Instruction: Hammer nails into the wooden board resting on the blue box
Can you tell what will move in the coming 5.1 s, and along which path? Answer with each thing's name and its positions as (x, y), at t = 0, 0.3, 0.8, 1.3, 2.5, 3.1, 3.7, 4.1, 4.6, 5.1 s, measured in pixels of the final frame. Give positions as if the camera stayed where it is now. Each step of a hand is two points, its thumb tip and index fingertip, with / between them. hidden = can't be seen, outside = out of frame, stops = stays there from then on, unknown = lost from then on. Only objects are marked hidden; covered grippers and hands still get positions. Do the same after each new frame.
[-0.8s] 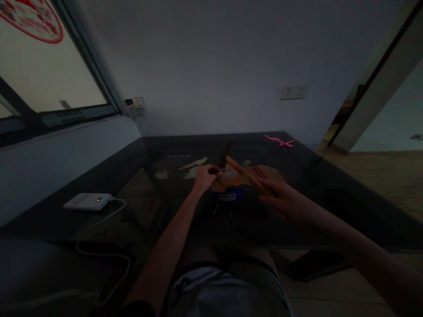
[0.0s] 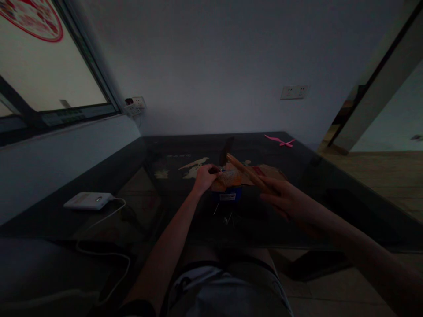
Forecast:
wooden-handled hammer: (250, 174) (250, 174) (250, 173) (250, 174) (256, 177) (295, 199) (306, 211) (302, 211) (297, 207) (295, 206)
small metal nail: (216, 209) (216, 209) (216, 209) (216, 209) (216, 209) (216, 209) (216, 209) (217, 210) (223, 167) (223, 170)
left hand: (220, 174)/(220, 172) (220, 174)/(220, 172) (220, 174)/(220, 172) (220, 174)/(220, 172) (221, 174)/(220, 172) (208, 170)/(207, 166) (210, 208)/(210, 210) (213, 214)/(217, 212) (223, 166)/(223, 165) (222, 171)/(223, 170)
right hand: (260, 197)/(250, 182) (260, 198)/(250, 183) (259, 197)/(249, 181) (260, 198)/(250, 183) (266, 202)/(258, 183) (303, 235)/(299, 215) (311, 246)/(308, 226) (306, 245)/(304, 225) (300, 241)/(298, 221) (299, 238)/(296, 220)

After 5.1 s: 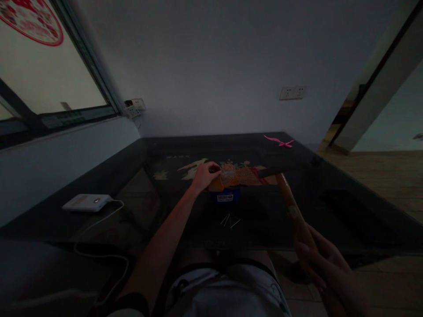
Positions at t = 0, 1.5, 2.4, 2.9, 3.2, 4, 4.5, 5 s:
wooden-handled hammer: (292, 208) (248, 170) (247, 177) (248, 177) (247, 173) (247, 172) (247, 175) (248, 178)
right hand: (295, 241)/(293, 222) (258, 192)/(248, 176) (259, 196)/(247, 181) (260, 197)/(248, 182) (260, 195)/(247, 179) (260, 195)/(247, 178) (258, 196)/(246, 181) (259, 198)/(247, 184)

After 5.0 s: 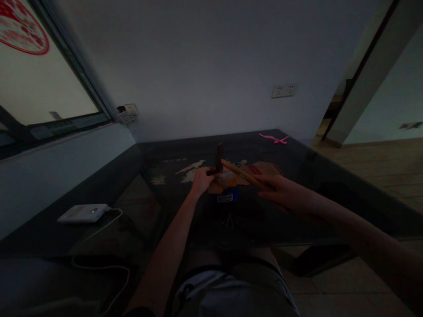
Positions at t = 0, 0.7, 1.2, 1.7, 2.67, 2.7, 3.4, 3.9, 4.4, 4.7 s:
wooden-handled hammer: (247, 176) (246, 174) (247, 175) (245, 173) (246, 171) (246, 172) (246, 173) (245, 174) (244, 180) (256, 176)
right hand: (259, 195)/(246, 181) (259, 193)/(245, 179) (259, 194)/(247, 181) (258, 195)/(245, 180) (258, 194)/(246, 180) (258, 195)/(246, 182) (259, 196)/(247, 182) (258, 197)/(245, 182) (256, 199)/(245, 185) (270, 204)/(262, 185)

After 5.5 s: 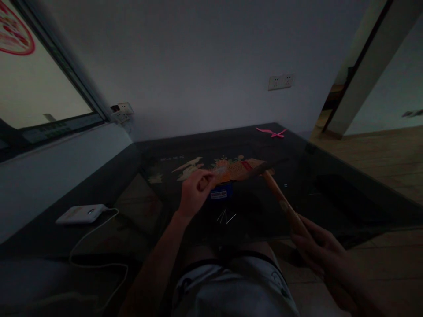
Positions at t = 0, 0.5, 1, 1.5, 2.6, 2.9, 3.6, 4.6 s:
wooden-handled hammer: (282, 201) (283, 204) (282, 205) (275, 204) (236, 164) (234, 166) (237, 163) (238, 169)
small metal nail: (231, 218) (231, 218) (218, 184) (215, 165) (213, 171) stops
left hand: (213, 181)/(214, 178) (230, 218)/(228, 218) (218, 187)/(221, 182) (215, 166)/(215, 165) (215, 171)/(215, 169) stops
right hand: (292, 232)/(286, 211) (291, 236)/(286, 217) (289, 237)/(285, 217) (282, 234)/(278, 215) (250, 184)/(239, 173) (247, 184)/(236, 172) (249, 184)/(238, 170) (250, 188)/(237, 171)

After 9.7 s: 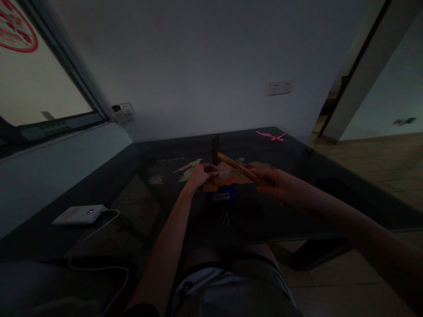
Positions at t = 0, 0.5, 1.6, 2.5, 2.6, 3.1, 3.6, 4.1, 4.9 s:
wooden-handled hammer: (243, 170) (243, 174) (279, 209) (275, 213) (275, 212) (275, 212) (276, 212) (273, 208) (250, 164)
small metal nail: hidden hidden (222, 216) (212, 213) (213, 211) (202, 182) (222, 165) (220, 168) (219, 171)
left hand: (218, 173)/(217, 173) (218, 173)/(217, 172) (222, 213)/(222, 212) (207, 213)/(209, 213) (209, 210)/(210, 210) (203, 187)/(198, 177) (222, 164)/(221, 164) (220, 168)/(219, 167) (221, 172)/(219, 169)
right hand: (257, 191)/(242, 175) (256, 193)/(243, 181) (289, 242)/(281, 222) (285, 242)/(278, 226) (285, 243)/(277, 226) (286, 243)/(278, 224) (286, 242)/(279, 225) (283, 238)/(275, 220) (261, 186)/(250, 171)

